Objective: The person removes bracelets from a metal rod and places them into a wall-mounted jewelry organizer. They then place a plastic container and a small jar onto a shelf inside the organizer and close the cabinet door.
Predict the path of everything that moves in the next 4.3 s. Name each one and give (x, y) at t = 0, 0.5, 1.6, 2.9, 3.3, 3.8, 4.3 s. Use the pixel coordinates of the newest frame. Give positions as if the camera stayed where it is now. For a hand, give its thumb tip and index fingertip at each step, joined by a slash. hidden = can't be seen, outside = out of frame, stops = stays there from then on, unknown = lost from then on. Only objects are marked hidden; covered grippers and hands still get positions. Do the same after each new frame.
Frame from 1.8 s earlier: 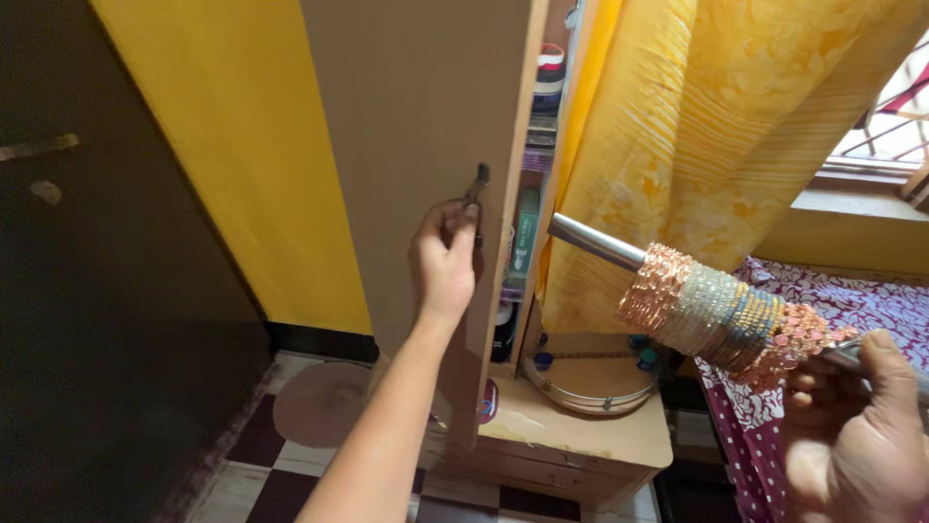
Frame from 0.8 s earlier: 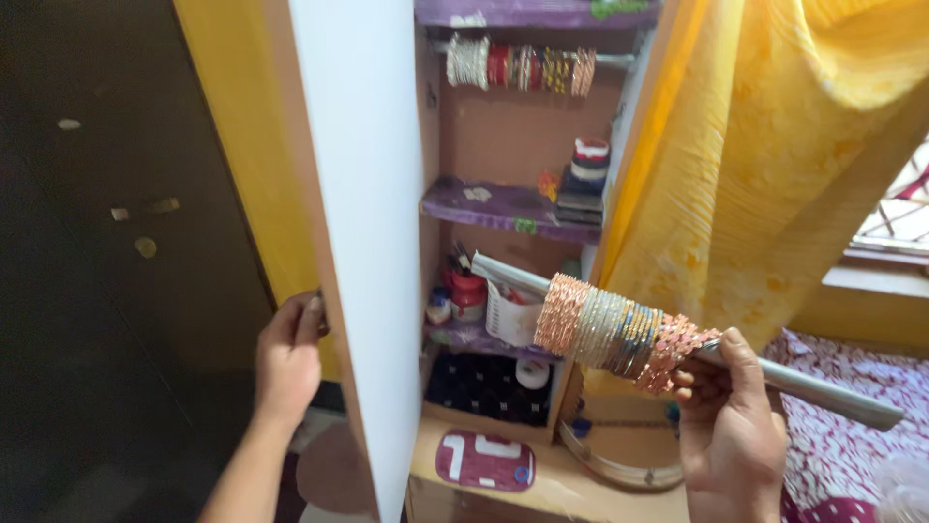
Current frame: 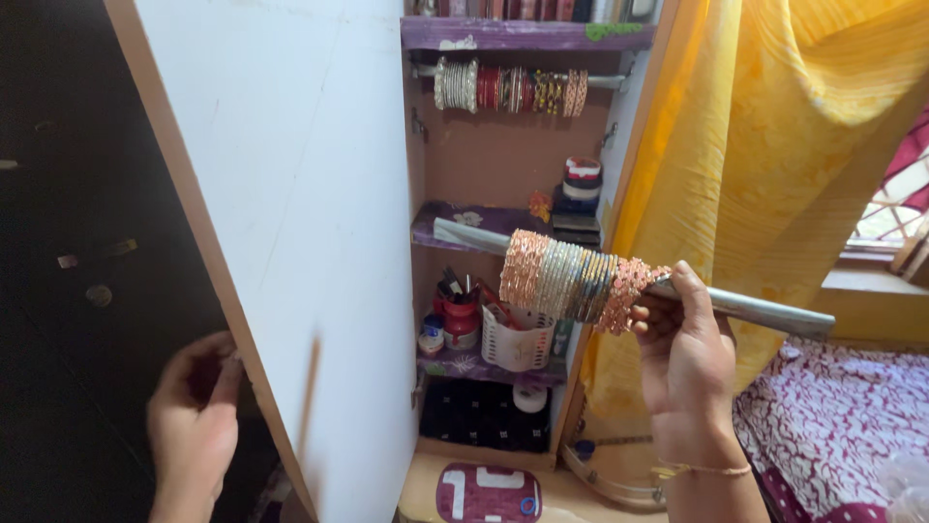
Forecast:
cabinet door with white inner face: (283, 240) (278, 116) stops
metal rod with copper and silver bangles: (624, 279) (640, 230) (536, 137) (514, 122) (515, 126) (524, 118) (519, 117)
left hand: (236, 357)/(234, 339) (481, 217)/(486, 210) (463, 107)/(470, 113) (442, 116)/(436, 114) (444, 115)/(436, 112) (473, 100)/(471, 115) (467, 115)/(455, 124)
right hand: (686, 273)/(669, 279) (698, 219)/(680, 224) (570, 122)/(555, 134) (548, 105)/(537, 117) (548, 112)/(539, 123) (543, 108)/(533, 129) (543, 121)/(544, 141)

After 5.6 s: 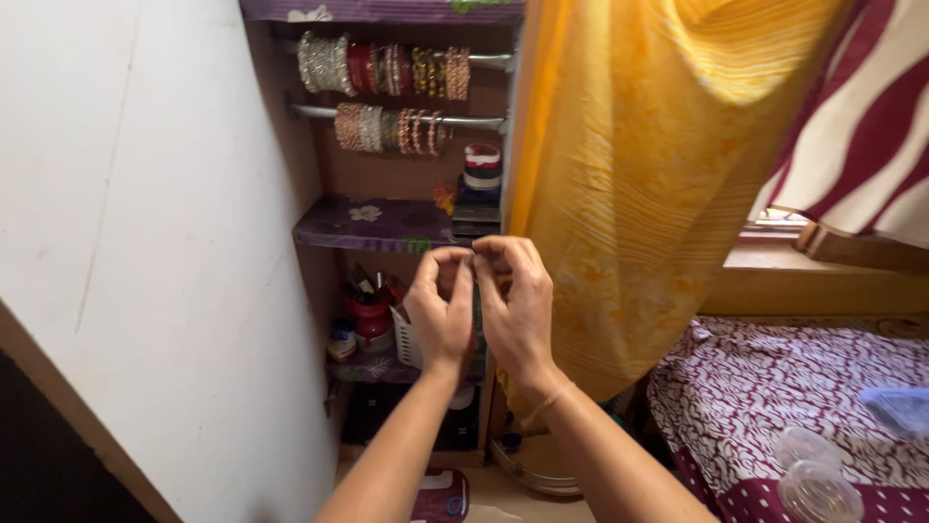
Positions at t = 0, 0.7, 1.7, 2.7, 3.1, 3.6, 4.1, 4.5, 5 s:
clear rectangular plastic case with eyeglasses: (900, 410) (900, 410) (900, 410) (900, 410) (900, 410) (916, 421) outside (918, 392) (827, 394)
left hand: (468, 259)/(470, 256) (685, 393)/(687, 388) (832, 513)/(807, 489) outside/(889, 437) (928, 434)/(871, 417) (917, 423)/(892, 427) (915, 411)/(875, 406) (900, 393)/(863, 383) (827, 406)/(785, 392)
right hand: (478, 255)/(477, 249) (691, 389)/(691, 378) outside/(891, 509) outside outside outside outside outside (911, 415)/(925, 383)

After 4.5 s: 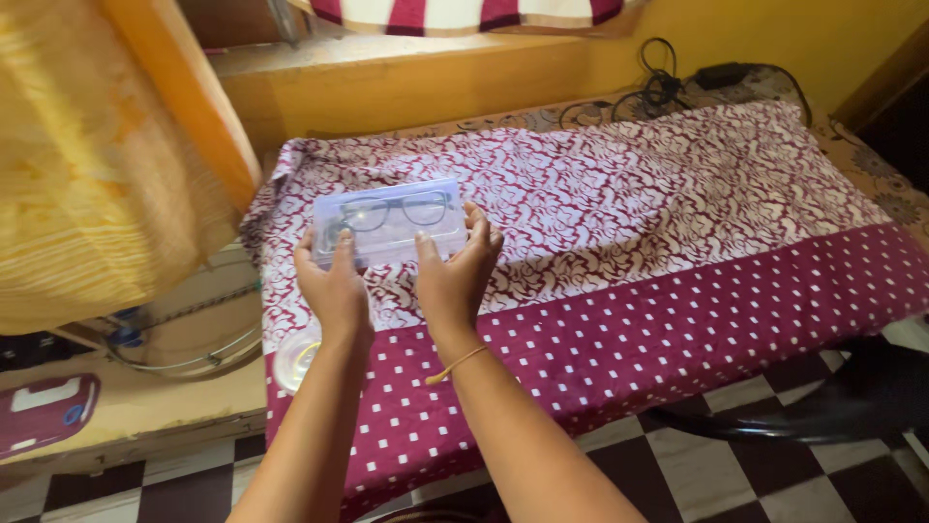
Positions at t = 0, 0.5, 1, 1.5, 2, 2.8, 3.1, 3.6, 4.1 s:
clear rectangular plastic case with eyeglasses: (389, 222) (79, 280) outside outside outside outside outside outside outside
left hand: (343, 230)/(320, 222) (14, 302)/outside outside outside outside outside outside outside outside
right hand: (421, 238)/(467, 205) (139, 294)/(196, 240) outside outside outside outside outside outside outside

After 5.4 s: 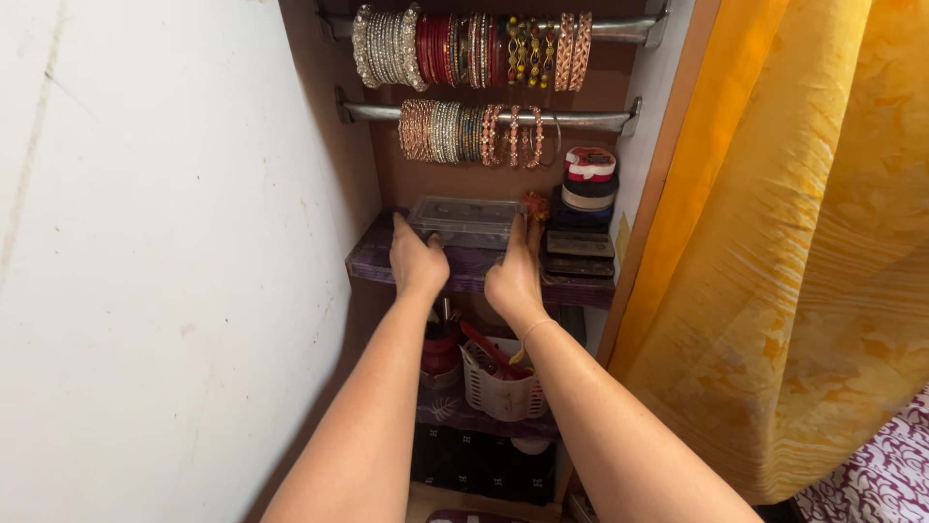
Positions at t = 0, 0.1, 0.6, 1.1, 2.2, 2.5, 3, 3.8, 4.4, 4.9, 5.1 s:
left hand: (433, 238)/(392, 213) (431, 236)/(389, 211) (453, 263)/(448, 243) (663, 405)/(654, 387) outside outside outside outside outside outside outside
right hand: (506, 267)/(523, 210) (505, 265)/(521, 210) (506, 302)/(501, 256) (705, 447)/(708, 400) outside outside outside outside outside outside outside

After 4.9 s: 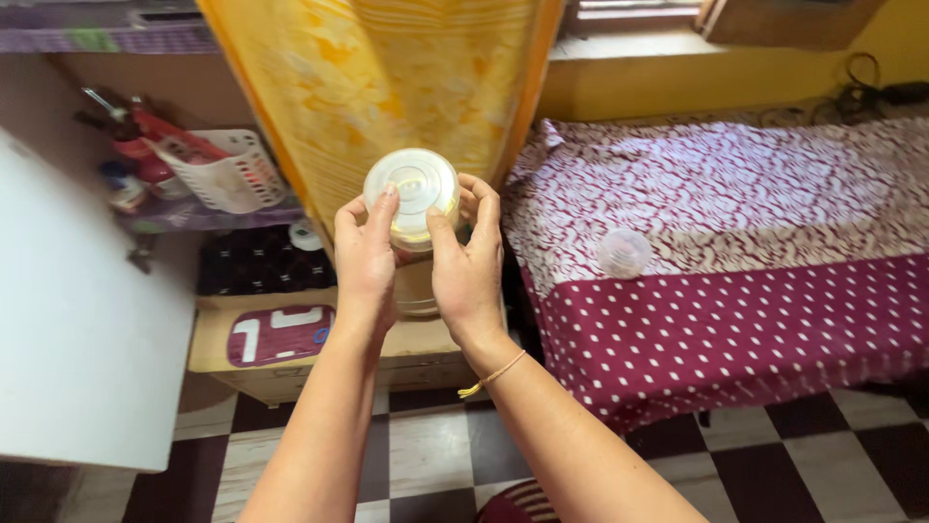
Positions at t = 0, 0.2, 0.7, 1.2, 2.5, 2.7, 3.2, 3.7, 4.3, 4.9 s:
larger round clear jar with gold bangles: (411, 198) (343, 184) (89, 74) outside outside outside outside outside stops
left hand: (387, 190)/(381, 195) (318, 180)/(331, 180) (80, 78)/(92, 67) outside outside outside outside outside outside (544, 141)/(543, 148)
right hand: (433, 211)/(456, 181) (361, 204)/(393, 163) (116, 127)/(144, 48) (19, 33)/outside outside outside outside outside (142, 0)/outside (564, 153)/(565, 140)

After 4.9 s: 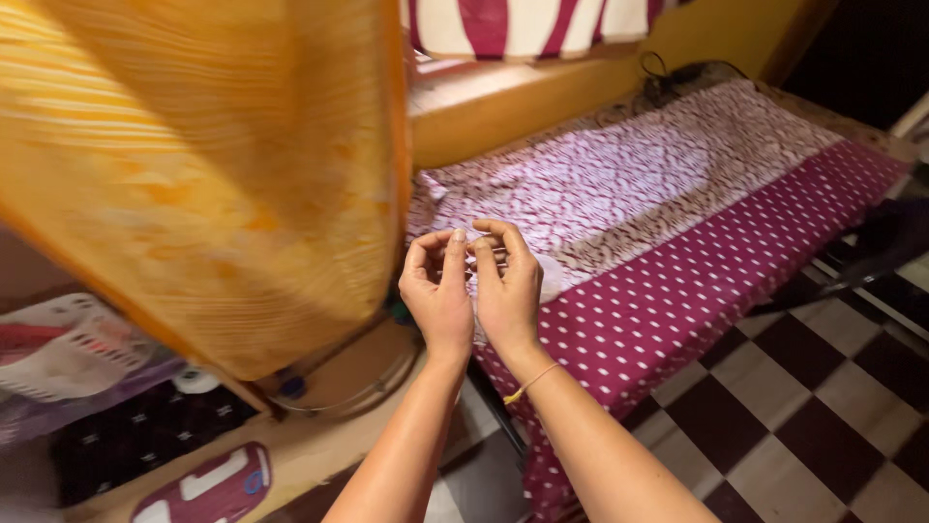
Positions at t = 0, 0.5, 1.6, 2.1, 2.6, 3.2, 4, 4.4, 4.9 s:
smaller round clear jar with pinkish contents: (533, 275) (533, 275) (529, 247) (445, 233) (88, 320) outside outside outside outside
left hand: (455, 235)/(455, 240) (507, 263)/(494, 263) (515, 255)/(495, 239) (421, 246)/(400, 222) (67, 321)/(81, 305) outside outside outside outside
right hand: (478, 241)/(474, 227) (528, 267)/(530, 253) (533, 274)/(554, 245) (450, 255)/(466, 215) (122, 379)/(138, 279) outside outside outside outside

